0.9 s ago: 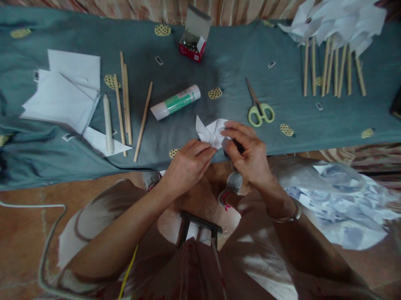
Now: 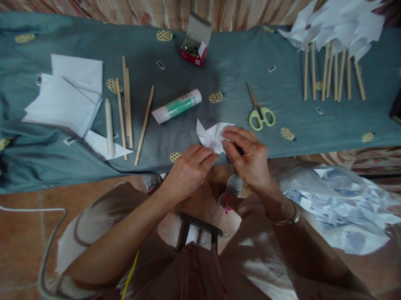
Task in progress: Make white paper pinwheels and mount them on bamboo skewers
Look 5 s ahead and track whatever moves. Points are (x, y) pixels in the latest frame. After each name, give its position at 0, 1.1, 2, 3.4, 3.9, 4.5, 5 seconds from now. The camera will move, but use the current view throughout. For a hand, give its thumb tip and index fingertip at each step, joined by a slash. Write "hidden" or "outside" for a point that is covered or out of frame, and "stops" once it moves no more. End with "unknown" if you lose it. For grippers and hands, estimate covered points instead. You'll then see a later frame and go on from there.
white paper pinwheel: (213, 139) (216, 140) (221, 144) (221, 145) (220, 143) (220, 145) (214, 137)
left hand: (213, 164)/(218, 159) (219, 142)/(211, 140) (231, 143)/(222, 142) (227, 142)/(221, 141) (225, 140)/(221, 142) (228, 145)/(221, 142) (220, 134)/(215, 136)
right hand: (227, 142)/(218, 137) (237, 130)/(231, 130) (237, 134)/(227, 141) (240, 143)/(237, 158) (236, 141)/(234, 158) (235, 142)/(234, 161) (236, 159)/(234, 147)

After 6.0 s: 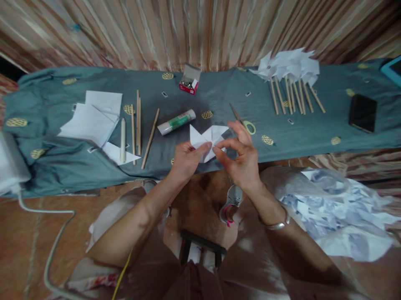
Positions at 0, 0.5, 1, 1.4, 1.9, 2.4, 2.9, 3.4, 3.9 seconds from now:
left hand: (215, 143)/(211, 145) (214, 144)/(211, 144) (214, 145)/(211, 146) (213, 145)/(210, 147) (210, 140)/(207, 144) (212, 144)/(209, 148) (207, 143)/(206, 149) (205, 143)/(204, 148) (207, 145)/(207, 143)
right hand: (215, 148)/(215, 150) (216, 146)/(216, 149) (215, 146)/(214, 149) (214, 147)/(215, 150) (214, 145)/(221, 135) (209, 144)/(220, 129) stops

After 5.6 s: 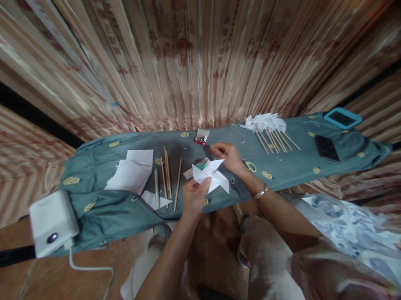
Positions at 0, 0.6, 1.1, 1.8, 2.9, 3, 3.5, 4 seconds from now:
white paper pinwheel: (211, 176) (209, 176) (208, 177) (208, 177) (205, 175) (207, 174) (214, 171) (219, 173)
left hand: (214, 177)/(210, 177) (211, 177)/(210, 179) (211, 178)/(210, 178) (210, 178)/(209, 177) (209, 176)/(205, 175) (209, 176)/(205, 175) (217, 174)/(212, 172) (224, 176)/(218, 174)

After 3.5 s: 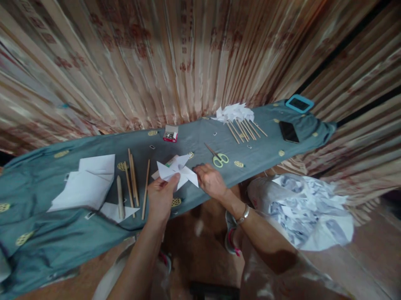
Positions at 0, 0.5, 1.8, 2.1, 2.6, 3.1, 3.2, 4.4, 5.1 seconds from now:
white paper pinwheel: (179, 171) (186, 172) (191, 175) (198, 179) (194, 180) (194, 182) (193, 182) (193, 183) (196, 184)
small metal thumbtack: hidden hidden (213, 168) (202, 181) (199, 182) (199, 184) (199, 184) (199, 185) hidden
left hand: (181, 173)/(178, 172) (189, 174)/(185, 172) (195, 178)/(191, 176) (200, 181)/(197, 180) (200, 182)/(198, 182) (200, 183)/(196, 181) (200, 183)/(196, 181) (200, 185)/(197, 183) (201, 187)/(196, 182)
right hand: (196, 174)/(193, 174) (201, 175)/(195, 175) (212, 170)/(211, 170) (203, 183)/(203, 183) (201, 182)/(200, 182) (200, 185)/(200, 185) (200, 186)/(200, 185) (200, 186)/(200, 185) (199, 187)/(201, 173)

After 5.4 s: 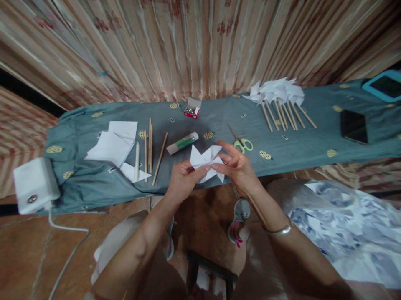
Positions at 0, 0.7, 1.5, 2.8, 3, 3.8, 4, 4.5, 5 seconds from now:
white paper pinwheel: (208, 163) (210, 160) (213, 160) (213, 157) (213, 158) (212, 159) (213, 161) (209, 162) (219, 156)
left hand: (214, 167)/(210, 162) (212, 163)/(210, 160) (214, 162)/(212, 162) (216, 160)/(213, 158) (216, 160)/(212, 159) (217, 160)/(212, 160) (218, 161)/(213, 160) (215, 163)/(210, 162) (163, 159)/(166, 152)
right hand: (212, 166)/(216, 143) (210, 163)/(218, 141) (213, 161)/(221, 145) (213, 160)/(220, 146) (213, 159)/(221, 144) (212, 162)/(217, 148) (213, 163)/(216, 150) (209, 164)/(212, 153) (220, 157)/(223, 148)

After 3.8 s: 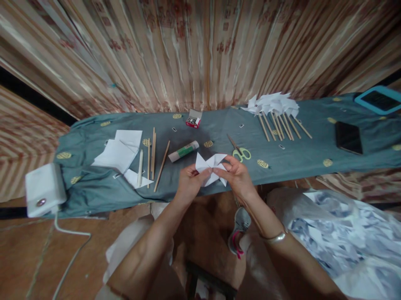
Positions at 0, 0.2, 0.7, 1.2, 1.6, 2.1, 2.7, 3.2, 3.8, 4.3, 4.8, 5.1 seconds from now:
white paper pinwheel: (212, 167) (212, 169) (208, 171) (218, 165) (228, 166) (231, 179) (202, 195) (200, 197) (198, 188) stops
bamboo skewer: (162, 166) (162, 166) (162, 166) (163, 162) (161, 159) (193, 196) (199, 188) (199, 190) (201, 183) stops
small metal thumbtack: hidden hidden hidden (220, 165) (229, 166) (232, 180) hidden hidden hidden hidden hidden hidden
left hand: (216, 169)/(211, 168) (217, 170)/(212, 168) (214, 172)/(210, 170) (165, 166)/(168, 159) (160, 166)/(162, 159) (195, 201)/(193, 196) (200, 199)/(202, 198) (202, 201)/(203, 204) (201, 198)/(203, 204) (201, 198)/(203, 207) stops
right hand: (212, 171)/(216, 157) (212, 171)/(216, 159) (209, 173)/(211, 162) (219, 166)/(222, 157) (230, 168)/(233, 158) (233, 183)/(235, 171) (208, 195)/(204, 193) (204, 191)/(201, 188) (202, 184)/(197, 182) stops

